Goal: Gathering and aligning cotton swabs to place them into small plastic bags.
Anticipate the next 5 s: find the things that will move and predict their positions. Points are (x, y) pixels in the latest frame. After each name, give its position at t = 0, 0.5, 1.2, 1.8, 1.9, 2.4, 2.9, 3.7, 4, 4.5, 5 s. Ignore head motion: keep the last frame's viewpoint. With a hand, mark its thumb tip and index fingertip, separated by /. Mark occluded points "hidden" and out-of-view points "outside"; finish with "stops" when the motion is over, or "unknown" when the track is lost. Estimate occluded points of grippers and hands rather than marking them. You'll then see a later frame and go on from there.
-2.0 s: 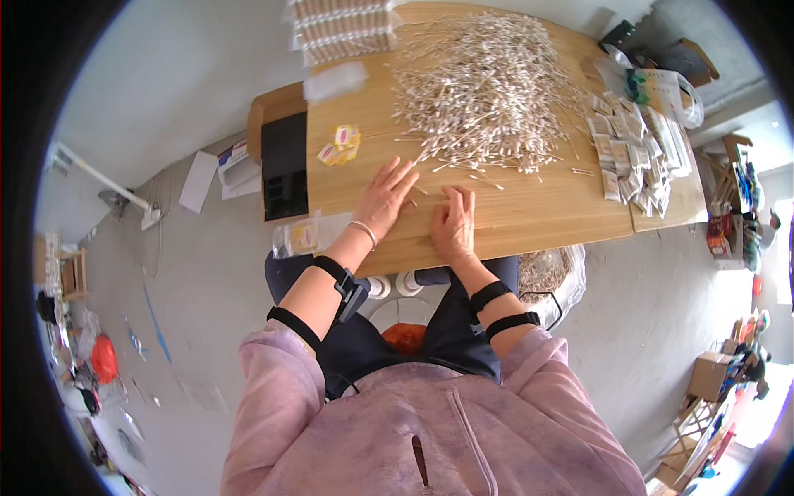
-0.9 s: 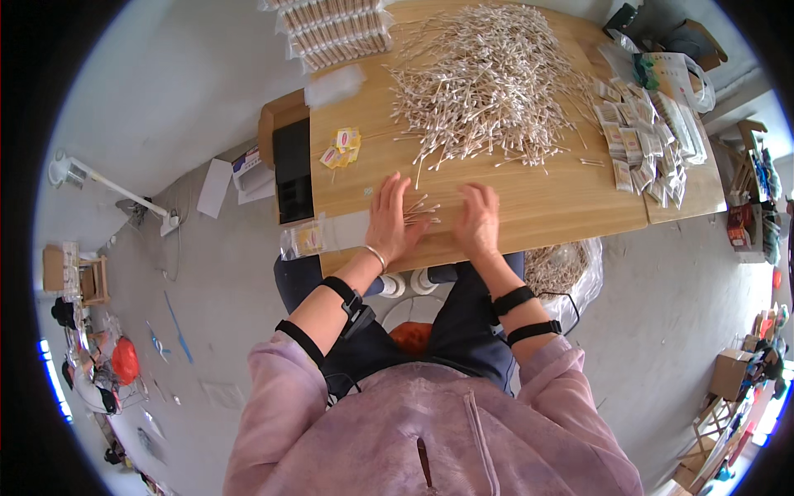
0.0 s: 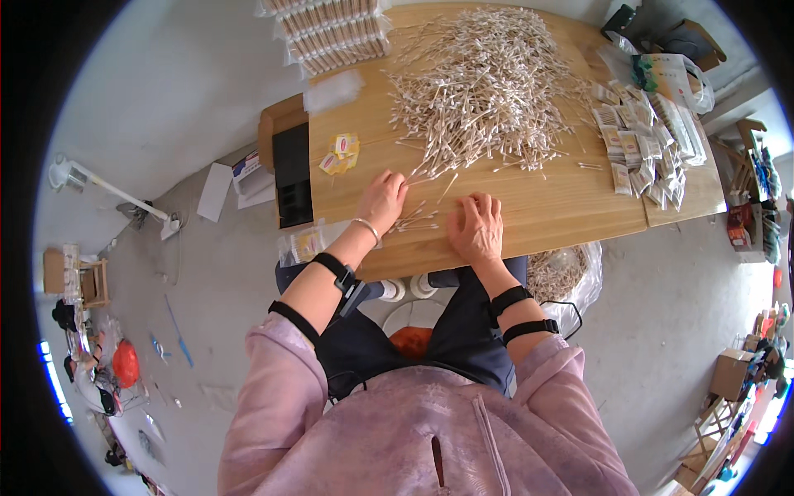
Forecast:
bunch of cotton swabs: (417, 221) (420, 215) (408, 222) (413, 223) (414, 222) (406, 225) (404, 225) (418, 220) (405, 219) (381, 228) (380, 228)
left hand: (405, 187)/(401, 186) (418, 229)/(412, 201) (410, 233)/(403, 211) (404, 238)/(389, 207) (394, 243)/(375, 213) (389, 241)/(382, 213) (350, 231)/(351, 229) (408, 237)/(406, 209) (399, 228)/(394, 202) (358, 219)/(361, 201) (354, 216)/(355, 197)
right hand: (458, 216)/(460, 202) (460, 210)/(464, 186) (423, 198)/(418, 196) (440, 204)/(439, 186) (442, 202)/(441, 183) (424, 224)/(419, 200) (413, 237)/(407, 224) (436, 222)/(434, 196) (415, 231)/(414, 196) (381, 246)/(391, 203) (389, 245)/(392, 207)

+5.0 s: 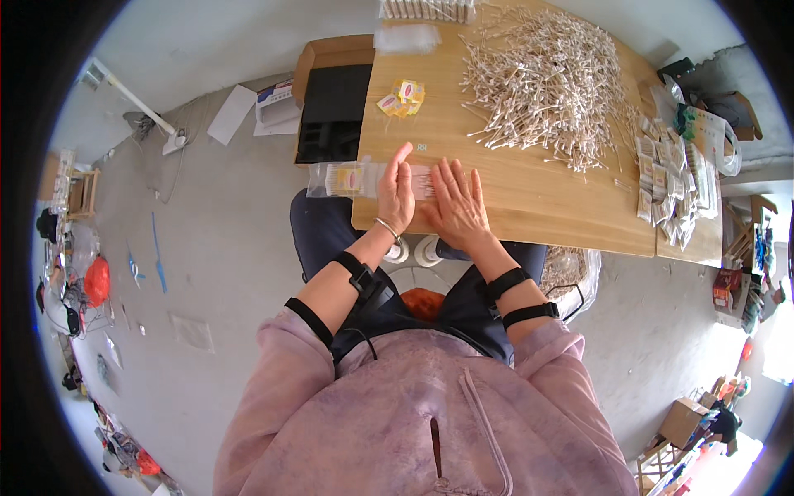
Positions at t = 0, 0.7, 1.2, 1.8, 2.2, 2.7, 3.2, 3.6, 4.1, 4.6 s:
bunch of cotton swabs: (423, 182) (451, 179) (446, 183) stops
left hand: (405, 162)/(408, 145) (460, 205)/(450, 161) (458, 213)/(444, 167) (457, 206)/(444, 168) (457, 205)/(444, 168) (459, 205)/(444, 165) (457, 206)/(443, 168) (457, 205)/(440, 165) stops
right hand: (428, 202)/(440, 166) (483, 178)/(493, 157) (551, 216)/(589, 225) (483, 143)/(495, 144) (489, 160)/(493, 159) (473, 163)/(474, 156) (497, 155)/(500, 151) (465, 168)/(458, 161) (457, 163)/(454, 155) (465, 169)/(459, 161)

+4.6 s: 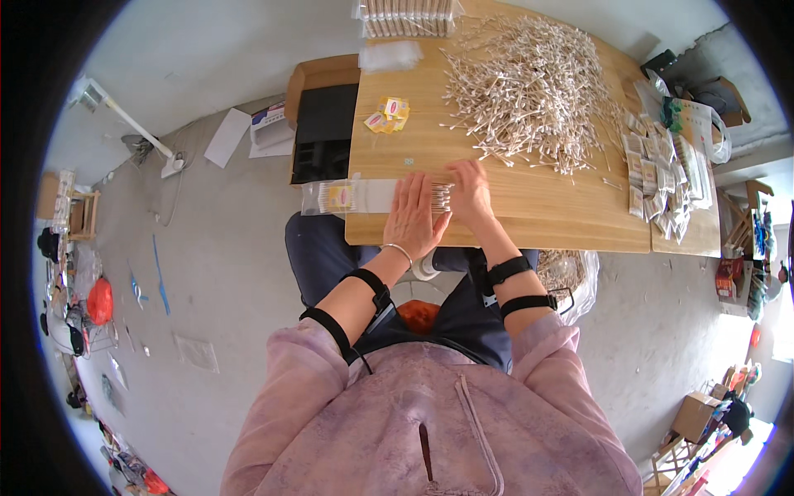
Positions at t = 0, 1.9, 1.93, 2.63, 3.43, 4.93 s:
bunch of cotton swabs: (438, 197) (408, 194) (407, 195) (414, 195) (416, 197) (423, 176)
left hand: (445, 214)/(427, 174) (386, 176)/(393, 158) (384, 176)/(393, 158) (391, 177)/(395, 158) (391, 175)/(398, 158) (440, 209)/(425, 162)
right hand: (452, 180)/(445, 173) (406, 219)/(418, 180) (406, 219)/(418, 181) (430, 185)/(438, 161) (435, 177)/(434, 159) (445, 185)/(455, 159)

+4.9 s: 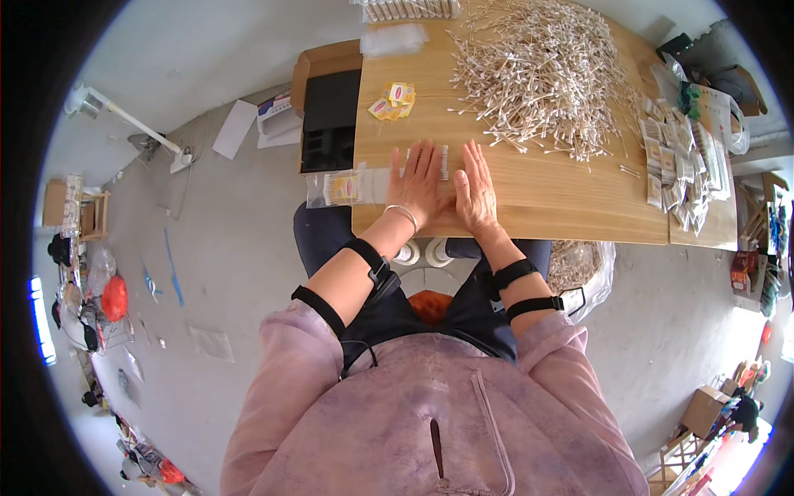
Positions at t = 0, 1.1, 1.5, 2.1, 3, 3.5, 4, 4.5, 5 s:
bunch of cotton swabs: (434, 162) (440, 181) (429, 182) (417, 183) stops
left hand: (453, 196)/(436, 148) (450, 198)/(437, 155) (411, 170)/(400, 147) unknown
right hand: (457, 172)/(467, 145) (466, 165)/(468, 146) (458, 163)/(457, 144) (428, 174)/(424, 156) (411, 213)/(431, 167) (410, 218)/(432, 165) (419, 218)/(430, 165) stops

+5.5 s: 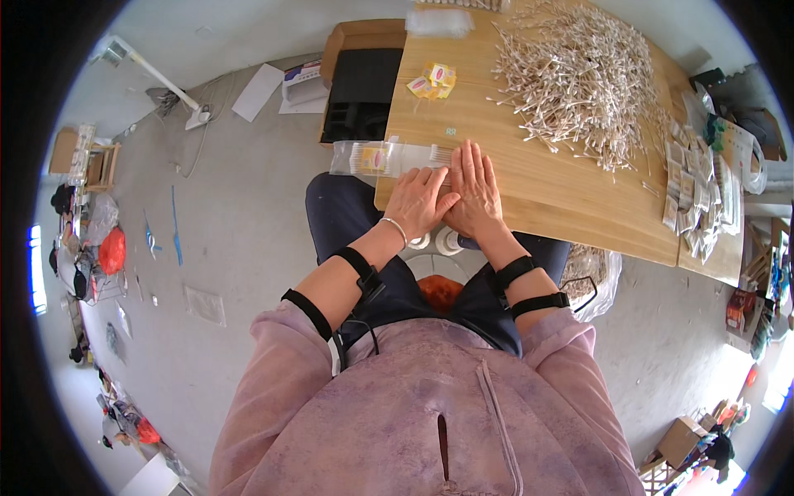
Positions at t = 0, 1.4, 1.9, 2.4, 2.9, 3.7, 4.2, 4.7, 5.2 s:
bunch of cotton swabs: (442, 157) (447, 163) (444, 168) (442, 165) (437, 167) (418, 161) (414, 163) (404, 162) (395, 160)
left hand: (457, 196)/(444, 165) (462, 181)/(445, 153) (443, 147)/(439, 140) (432, 154)/(433, 134) (429, 156)/(436, 140) (399, 134)/(414, 123) (404, 140)/(411, 123) (360, 147)/(353, 134) (360, 143)/(363, 133)
right hand: (442, 192)/(459, 150) (435, 195)/(457, 149) (426, 203)/(461, 149) (424, 198)/(459, 151) (424, 194)/(451, 159) (409, 175)/(433, 143) (406, 180)/(429, 145) (398, 184)/(426, 144) (377, 185)/(406, 142)

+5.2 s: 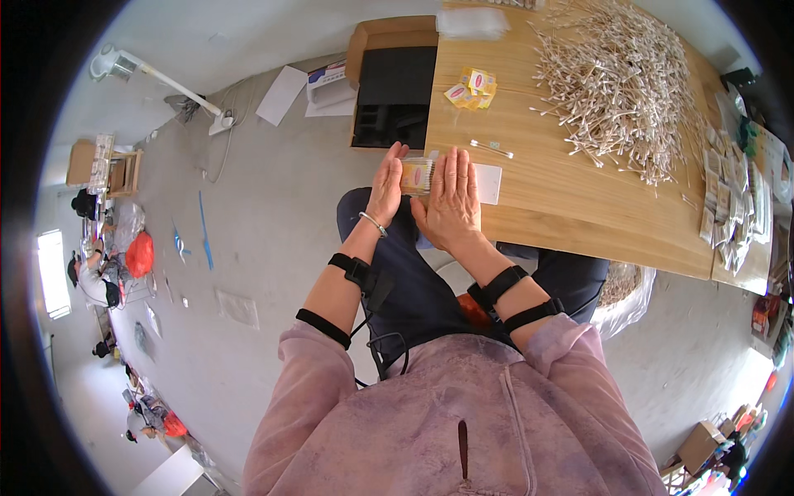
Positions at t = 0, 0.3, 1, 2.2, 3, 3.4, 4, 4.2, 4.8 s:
bunch of cotton swabs: (434, 175) (435, 175) (409, 174) stops
single cotton swab: (491, 149) (491, 149) (491, 149) (527, 200) hidden hidden hidden hidden hidden
small bunch of cotton swabs: hidden hidden hidden (580, 145) (543, 165) (525, 190) (522, 180) stops
left hand: (395, 156)/(396, 143) (375, 155)/(388, 142) unknown
right hand: (415, 201)/(445, 155) (442, 175)/(466, 139) (432, 159)/(435, 133) (569, 148)/(579, 135) (558, 169)/(559, 153) (577, 151)/(577, 145) (530, 192)/(531, 179) (527, 193)/(528, 182) (532, 191)/(536, 178)

